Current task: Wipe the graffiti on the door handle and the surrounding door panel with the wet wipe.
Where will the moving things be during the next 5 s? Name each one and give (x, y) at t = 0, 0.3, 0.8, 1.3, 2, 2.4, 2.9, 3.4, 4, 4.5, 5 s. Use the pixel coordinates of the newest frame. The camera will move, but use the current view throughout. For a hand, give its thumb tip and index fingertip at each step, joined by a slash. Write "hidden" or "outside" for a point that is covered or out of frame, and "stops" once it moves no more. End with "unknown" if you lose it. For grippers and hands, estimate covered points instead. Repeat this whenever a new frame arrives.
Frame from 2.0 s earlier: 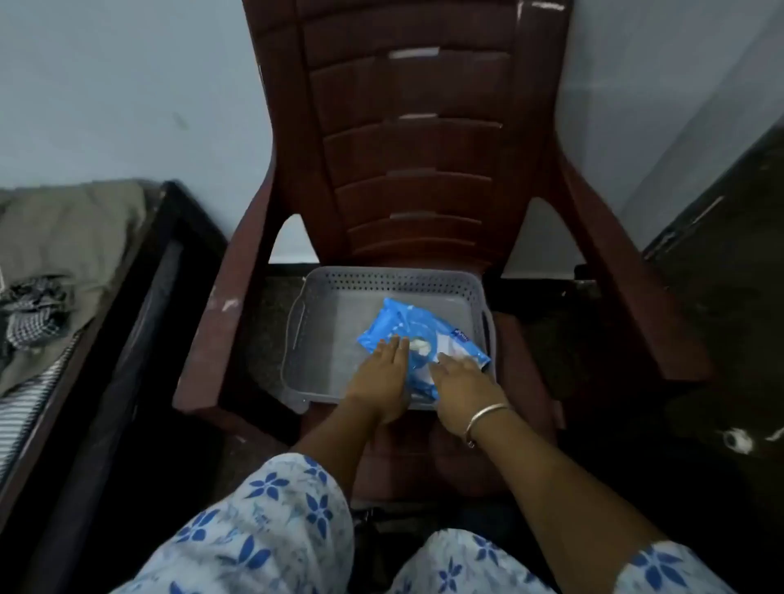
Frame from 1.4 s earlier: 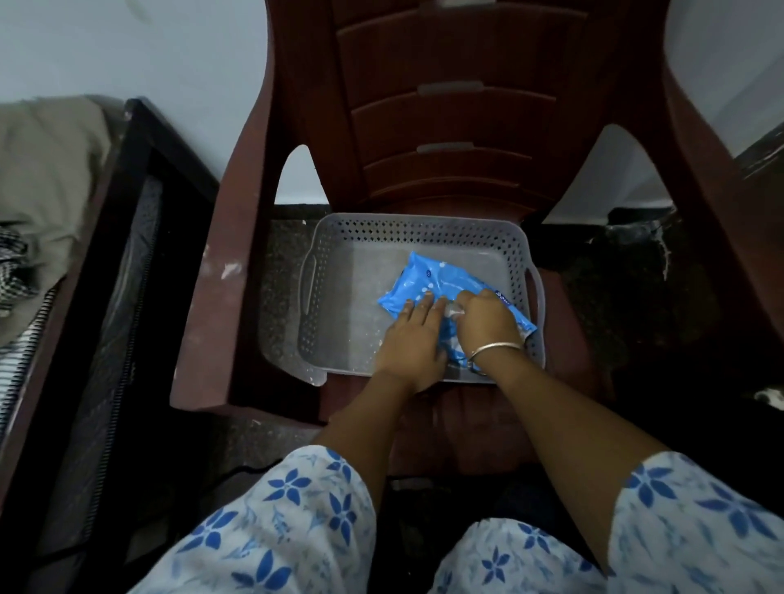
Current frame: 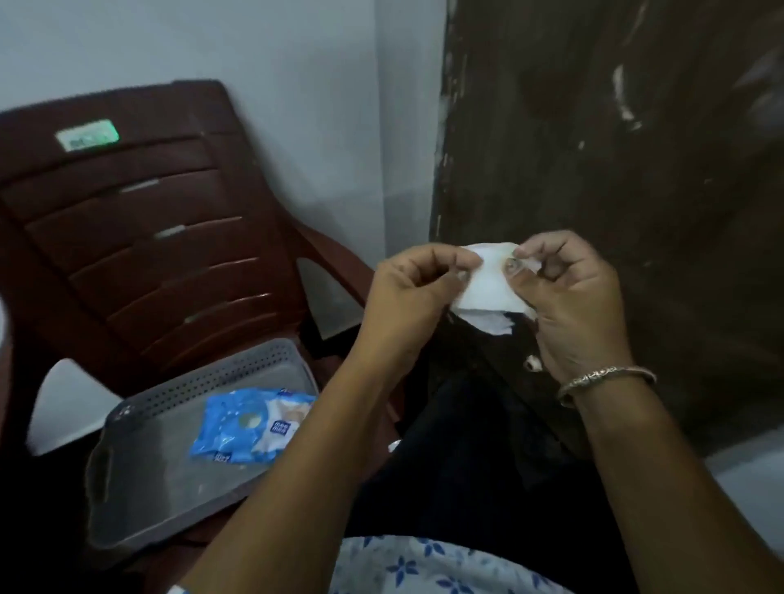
white wet wipe: (490, 284) (609, 274) (773, 290) outside (781, 302) outside outside outside outside outside outside
left hand: (464, 279)/(480, 268) (596, 295)/(613, 247) (751, 290)/(779, 237) outside (777, 320)/outside outside outside outside outside outside outside
right hand: (500, 265)/(515, 252) (631, 266)/(632, 252) (768, 297)/outside outside (772, 324)/outside outside outside outside outside outside outside

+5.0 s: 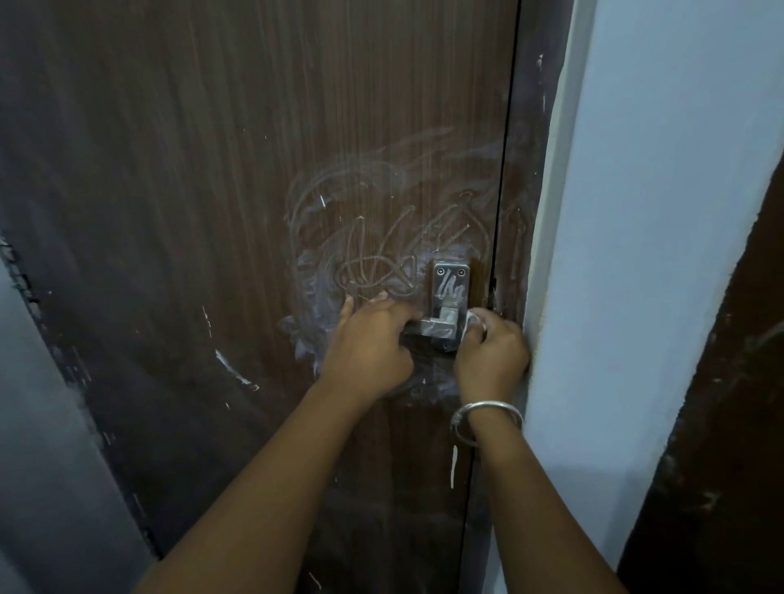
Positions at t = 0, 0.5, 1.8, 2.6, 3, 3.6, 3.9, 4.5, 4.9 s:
white wet wipe: (473, 322) (471, 341) (428, 354) (424, 354) (479, 287) (434, 257) (420, 261) hidden hidden
left hand: (395, 345)/(419, 311) (396, 346)/(418, 312) (388, 344)/(406, 294) (387, 351)/(418, 301) (394, 358)/(418, 300) (395, 363)/(413, 298) (400, 366)/(414, 300) (375, 350)/(391, 285) (357, 355)/(359, 295)
right hand: (483, 319)/(471, 310) (481, 334)/(474, 323) (430, 359)/(433, 350) (425, 358)/(427, 351) (486, 288)/(475, 272) (458, 252)/(448, 262) (439, 255)/(431, 263) (405, 283)/(390, 259) (407, 287)/(387, 261)

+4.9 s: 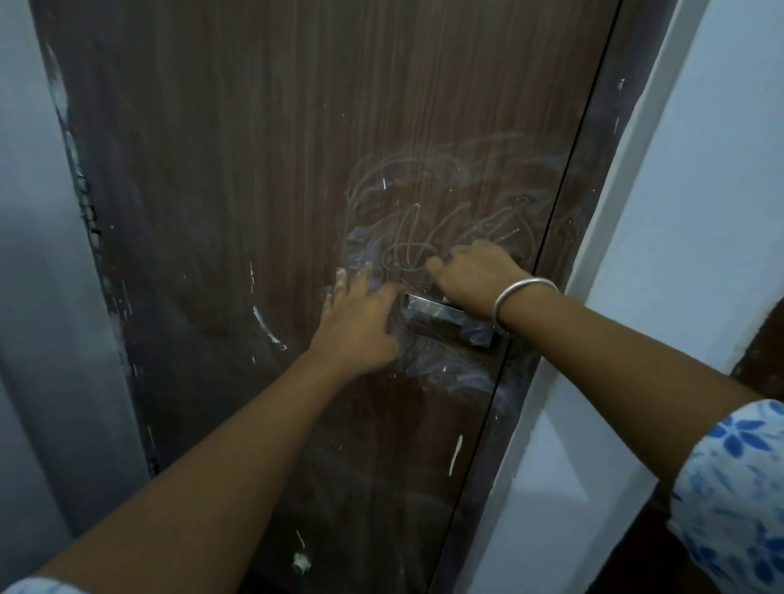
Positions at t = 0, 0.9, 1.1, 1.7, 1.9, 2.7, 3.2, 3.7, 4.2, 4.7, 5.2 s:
white wet wipe: hidden (446, 270) (439, 262) (397, 298) (425, 327) (453, 306) (447, 333) (447, 337) (454, 346) (455, 358) (511, 308)
left hand: (392, 331)/(403, 277) (432, 290)/(422, 249) (449, 264)/(443, 248) (386, 321)/(395, 298) (414, 350)/(423, 320) (440, 352)/(460, 322) (434, 370)/(453, 328) (444, 376)/(456, 335) (447, 391)/(459, 346) (445, 382)/(457, 333) (407, 329)/(418, 295)
right hand: (447, 278)/(432, 251) (452, 259)/(450, 226) (444, 258)/(451, 231) (511, 294)/(509, 266) (510, 297)/(510, 258) (509, 300)/(509, 259) (510, 300)/(509, 261) (511, 302)/(510, 261) (492, 342)/(499, 309) (453, 360)/(466, 340) (498, 307)/(508, 288)

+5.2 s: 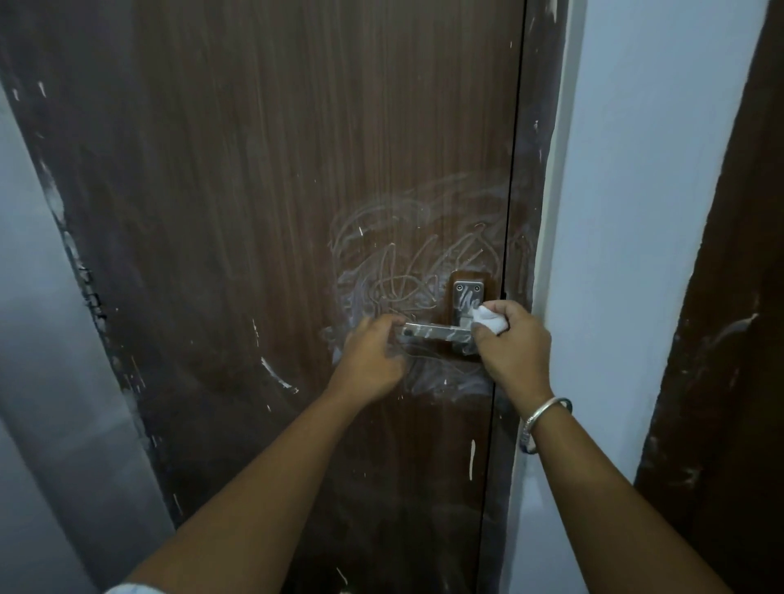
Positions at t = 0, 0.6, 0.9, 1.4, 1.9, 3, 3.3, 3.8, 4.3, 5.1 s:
white wet wipe: (489, 320) (473, 284) (455, 287) (463, 281) (451, 283) (476, 287) (487, 281) (460, 296) (457, 293) (459, 304)
left hand: (404, 354)/(408, 322) (405, 334)/(397, 298) (408, 344)/(401, 310) (413, 347)/(405, 313) (412, 346)/(393, 312) (418, 351)/(397, 313) (416, 351)/(394, 311) (410, 352)/(385, 308) (407, 354)/(385, 311) (414, 358)/(402, 319)
right hand: (477, 321)/(483, 303) (480, 288)/(478, 273) (472, 298)/(466, 283) (475, 291)/(473, 286) (461, 291)/(461, 288) (485, 296)/(485, 291) (491, 288)/(482, 265) (467, 300)/(467, 296) (467, 300)/(469, 304) (465, 299)/(469, 307)

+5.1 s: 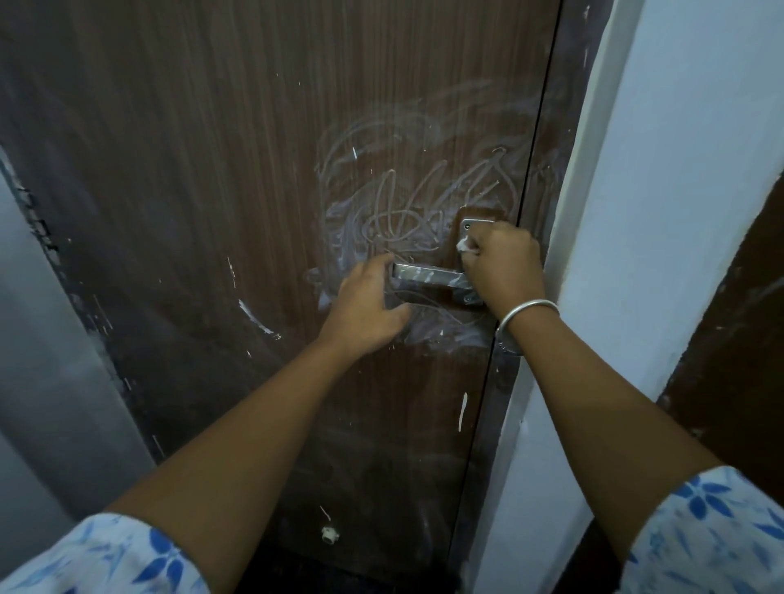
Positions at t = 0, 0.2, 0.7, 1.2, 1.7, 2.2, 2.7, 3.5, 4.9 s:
white wet wipe: (466, 245) (476, 244) (467, 247) (470, 250) (486, 248) (495, 249) (489, 269) (449, 301) (483, 287)
left hand: (412, 304)/(399, 260) (419, 304)/(403, 260) (410, 298)/(386, 246) (419, 291)/(396, 237) (403, 295)/(381, 240) (414, 297)/(397, 243) (406, 306)/(390, 253) (398, 305)/(379, 249) (369, 307)/(350, 258)
right hand: (474, 240)/(477, 249) (485, 240)/(484, 245) (484, 238)/(478, 241) (477, 238)/(479, 244) (485, 242)/(485, 252) (492, 246)/(495, 247) (493, 275)/(489, 262) (432, 309)/(448, 302) (465, 291)/(484, 283)

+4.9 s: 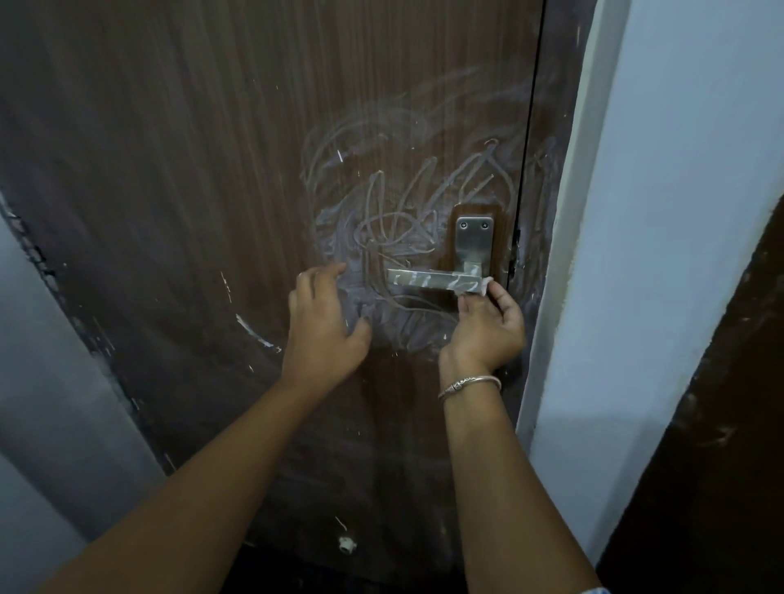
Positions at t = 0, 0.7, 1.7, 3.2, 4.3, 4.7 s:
white wet wipe: (485, 287) (491, 283) (484, 294) (472, 309) (497, 263) (468, 258)
left hand: (365, 317)/(342, 266) (377, 323)/(358, 270) (374, 327)/(358, 273) (388, 332)/(368, 271) (403, 331)/(383, 272) (399, 332)/(375, 272)
right hand: (466, 292)/(486, 282) (478, 296)/(483, 294) (479, 307)/(480, 304) (468, 314)/(469, 327) (510, 269)/(506, 247) (485, 260)/(464, 243)

